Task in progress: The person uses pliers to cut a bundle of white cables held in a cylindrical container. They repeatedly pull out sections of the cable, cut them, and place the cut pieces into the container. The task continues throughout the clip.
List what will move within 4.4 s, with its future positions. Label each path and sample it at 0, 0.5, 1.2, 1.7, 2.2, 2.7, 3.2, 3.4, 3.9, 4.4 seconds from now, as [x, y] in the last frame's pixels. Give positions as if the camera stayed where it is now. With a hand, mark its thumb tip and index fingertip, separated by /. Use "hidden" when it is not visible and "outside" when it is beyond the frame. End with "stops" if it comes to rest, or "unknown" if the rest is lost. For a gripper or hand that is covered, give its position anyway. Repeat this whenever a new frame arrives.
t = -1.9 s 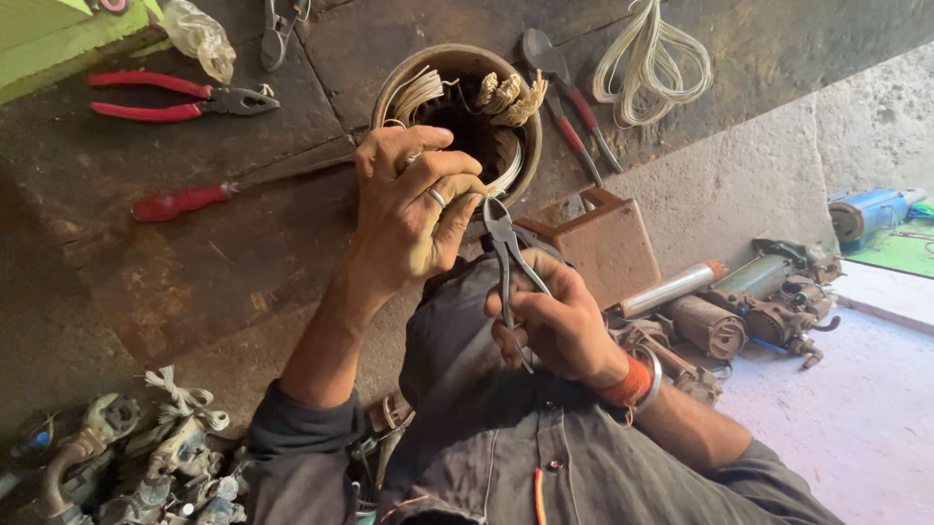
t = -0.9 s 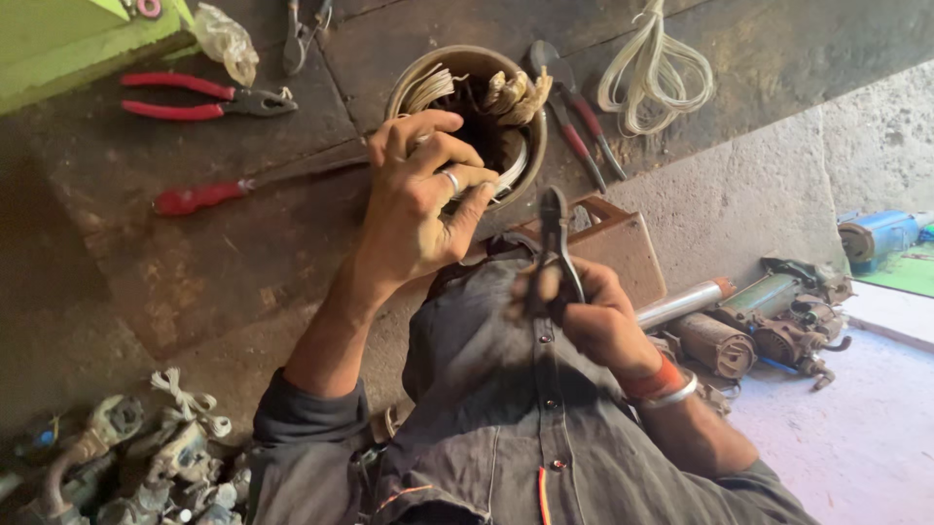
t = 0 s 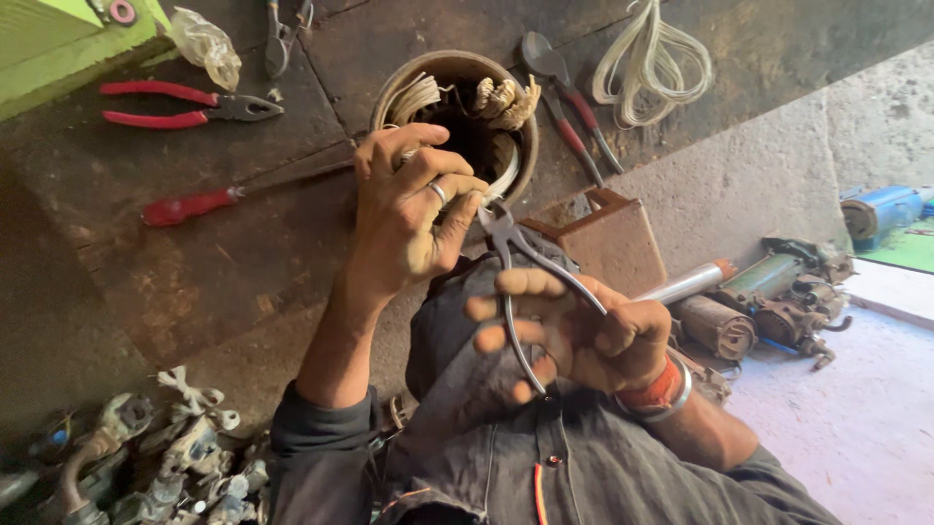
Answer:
bare steel diagonal cutting pliers: [520, 271] [519, 256] [513, 241] [508, 255] [561, 240] [524, 281] [516, 260] [514, 262] [530, 250] [533, 241]
bundle of white winding cables: [493, 187] [494, 177] [490, 159] [493, 168] [500, 193] [499, 195] [489, 179] [489, 177] [485, 202] [491, 200]
left hand: [485, 195]/[479, 189] [484, 189]/[481, 182] [483, 172]/[478, 163] [483, 179]/[478, 170] [486, 202]/[480, 196] [482, 213]/[480, 199] [483, 205]/[475, 190] [480, 202]/[480, 179] [476, 227]/[483, 186] [482, 214]/[476, 202]
right hand: [610, 345]/[498, 281] [615, 326]/[504, 273] [568, 303]/[500, 272] [521, 316]/[522, 296] [570, 312]/[536, 267] [613, 342]/[497, 282] [550, 311]/[522, 279] [529, 316]/[531, 295] [540, 282]/[520, 263] [562, 259]/[523, 239]

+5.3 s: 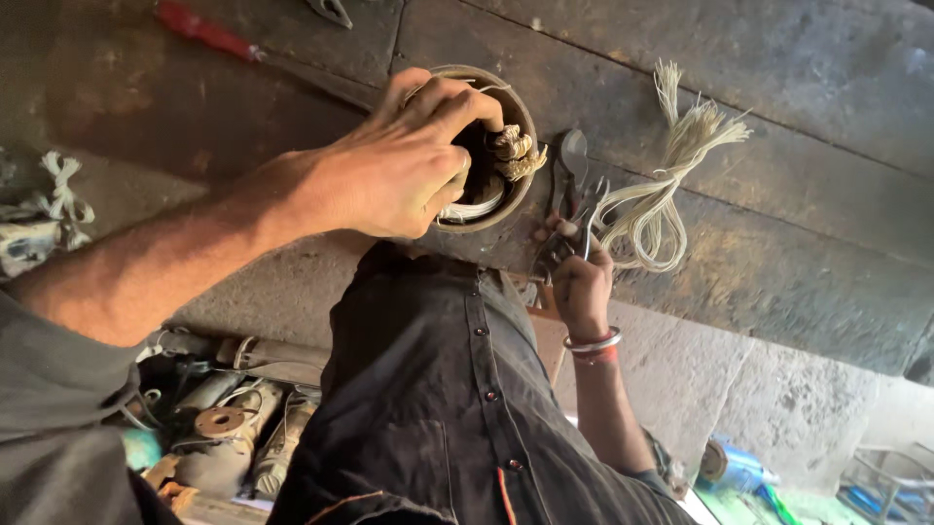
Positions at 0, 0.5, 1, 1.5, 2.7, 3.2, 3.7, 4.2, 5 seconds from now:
bare steel diagonal cutting pliers: [579, 230] [581, 239] [558, 300] [531, 319] [469, 224] [515, 269] [574, 279] [604, 229] [627, 232]
bundle of white winding cables: [470, 210] [514, 159] [492, 200] [481, 198] [418, 177] [432, 173] [429, 167] [421, 158] [436, 177]
left hand: [452, 190]/[445, 180] [492, 206]/[491, 199] [480, 198]/[476, 187] [471, 189]/[468, 179] [456, 197]/[460, 165] [434, 216]/[441, 164] [386, 183]/[389, 166] [228, 52]/[195, 44] [407, 189]/[490, 39]
right hand: [562, 270]/[561, 229] [564, 280]/[559, 236] [542, 350]/[539, 324] [522, 359]/[540, 321] [485, 286]/[492, 276] [487, 256]/[472, 262] [539, 306]/[538, 276] [587, 239]/[603, 235] [492, 216]/[563, 147]

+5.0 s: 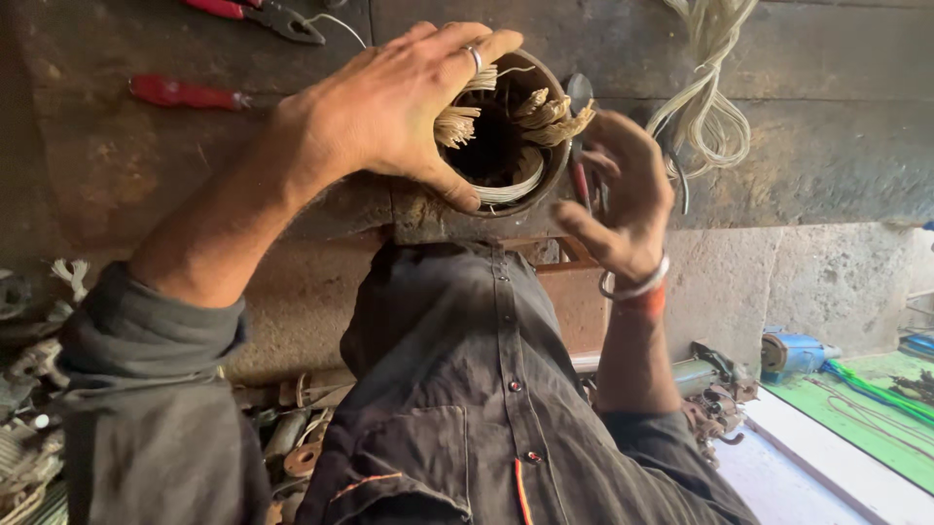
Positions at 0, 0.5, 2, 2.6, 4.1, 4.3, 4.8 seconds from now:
large red-handled cable cutter: [584, 157] [584, 157] [584, 157] [591, 151] [518, 142] [495, 128] [542, 127]
bundle of white winding cables: [499, 191] [501, 107] [478, 135] [482, 112] [473, 127] [469, 127] [443, 143]
left hand: [464, 209]/[509, 37] [505, 119]/[499, 57] [452, 50]/[450, 16] [494, 137]/[469, 95] [464, 114]/[447, 108] [461, 115]/[444, 107] [512, 147]/[606, 22]
right hand: [561, 211]/[607, 120] [515, 122]/[571, 22] [512, 170]/[540, 80] [581, 229]/[599, 217] [746, 358]/[630, 320] [655, 342]/[583, 305] [547, 297]/[555, 303]

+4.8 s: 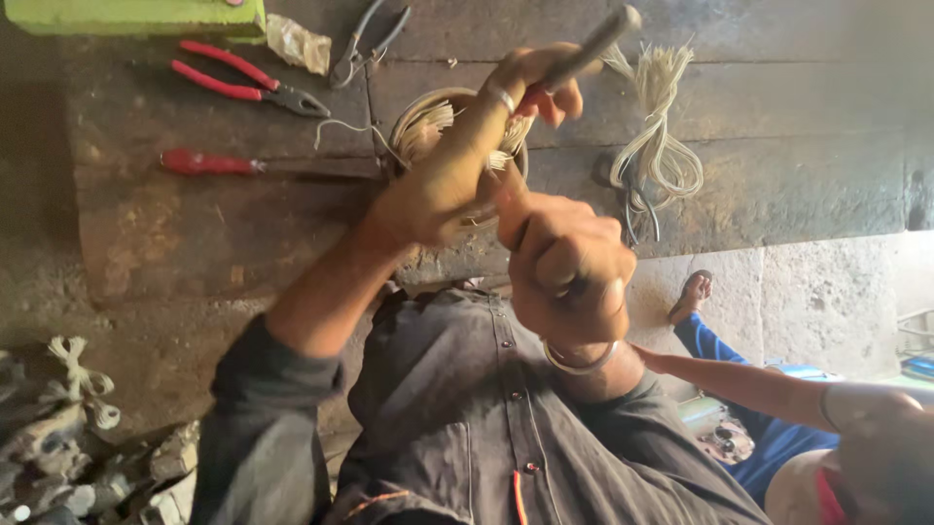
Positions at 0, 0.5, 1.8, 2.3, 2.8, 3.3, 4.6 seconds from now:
large red-handled cable cutter: [518, 139] [542, 186] [475, 204] [481, 256] [472, 234] [463, 257] [569, 215]
bundle of white winding cables: [474, 155] [474, 155] [474, 155] [474, 155] [467, 171] [416, 153] [441, 156]
left hand: [497, 157]/[558, 63] [584, 257]/[523, 92] [547, 232]/[530, 201] [463, 248]/[419, 105] [455, 172]/[469, 94] [404, 160]/[363, 112] [429, 150]/[412, 164]
right hand: [538, 260]/[549, 284] [562, 285]/[634, 33] [555, 331]/[537, 311] [500, 311]/[465, 288] [468, 312]/[474, 312] [478, 340]/[443, 313] [557, 230]/[573, 246]

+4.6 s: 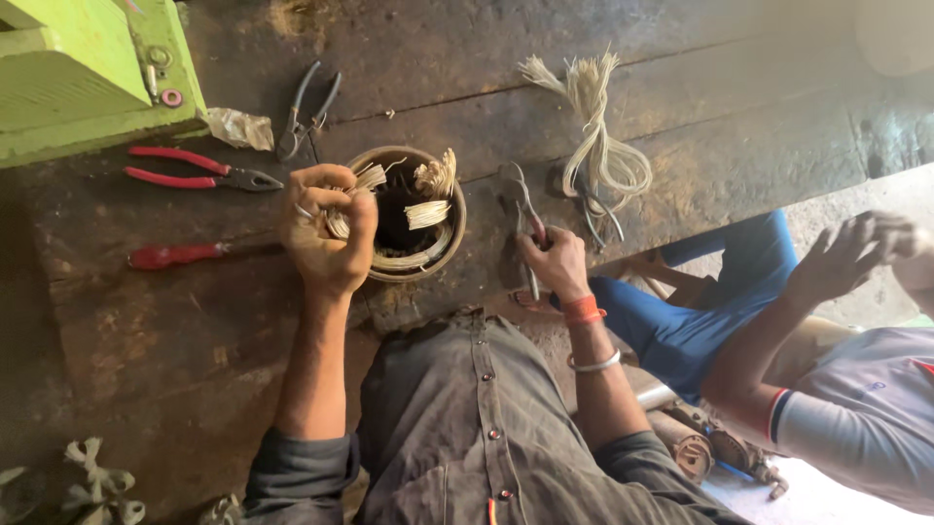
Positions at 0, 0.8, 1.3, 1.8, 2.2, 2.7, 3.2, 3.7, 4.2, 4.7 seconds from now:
large red-handled cable cutter: [528, 222] [520, 233] [510, 248] [510, 248] [510, 248] [510, 248] [526, 196] [573, 221] [546, 215] [544, 217]
bundle of white winding cables: [353, 207] [390, 190] [390, 190] [414, 226] [402, 201] [406, 205] [402, 208] [412, 208] [410, 210] [418, 206]
left hand: [361, 196]/[352, 210] [368, 160]/[370, 156] [430, 238]/[369, 124] [401, 242]/[402, 122] [395, 208]/[413, 140] [430, 202]/[398, 144] [421, 212]/[399, 153] [427, 221]/[417, 193] [420, 221]/[410, 201] [413, 216]/[412, 194]
right hand: [523, 237]/[543, 249] [417, 176]/[433, 85] [426, 211]/[432, 104] [436, 245]/[398, 92] [419, 199]/[406, 100] [502, 181]/[513, 157] [536, 248]/[544, 236] [581, 199]/[594, 189] [623, 204]/[596, 238] [828, 348]/[704, 319]

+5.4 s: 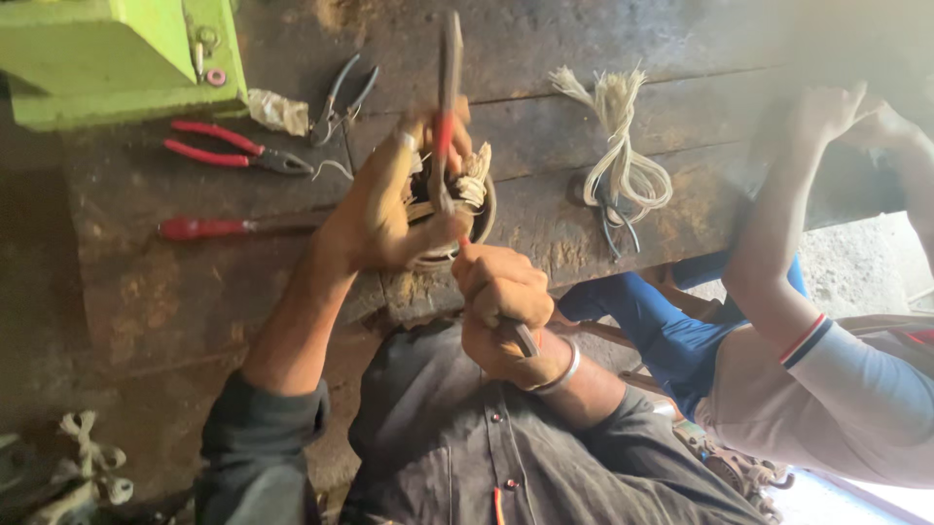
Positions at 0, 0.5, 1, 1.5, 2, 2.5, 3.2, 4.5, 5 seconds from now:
large red-handled cable cutter: [450, 197] [537, 221] [495, 222] [451, 243] [472, 260] [470, 298] [453, 258] [559, 223] [581, 234]
bundle of white winding cables: [445, 201] [412, 184] [412, 184] [412, 184] [412, 184] [412, 184] [415, 188] [428, 215] [438, 211]
left hand: [474, 235]/[464, 131] [534, 287]/[469, 146] [519, 233]/[467, 154] [499, 237]/[469, 166] [498, 242]/[490, 216] [450, 343]/[460, 209] [431, 171]/[430, 131] [424, 206]/[409, 203] [456, 220]/[426, 186]
right hand: [472, 301]/[490, 310] [526, 369]/[544, 116] [469, 337]/[482, 178] [455, 344]/[482, 167] [532, 387]/[497, 351] [481, 307]/[451, 290] [438, 343]/[454, 347] [557, 246]/[582, 236] [457, 224]/[490, 113]

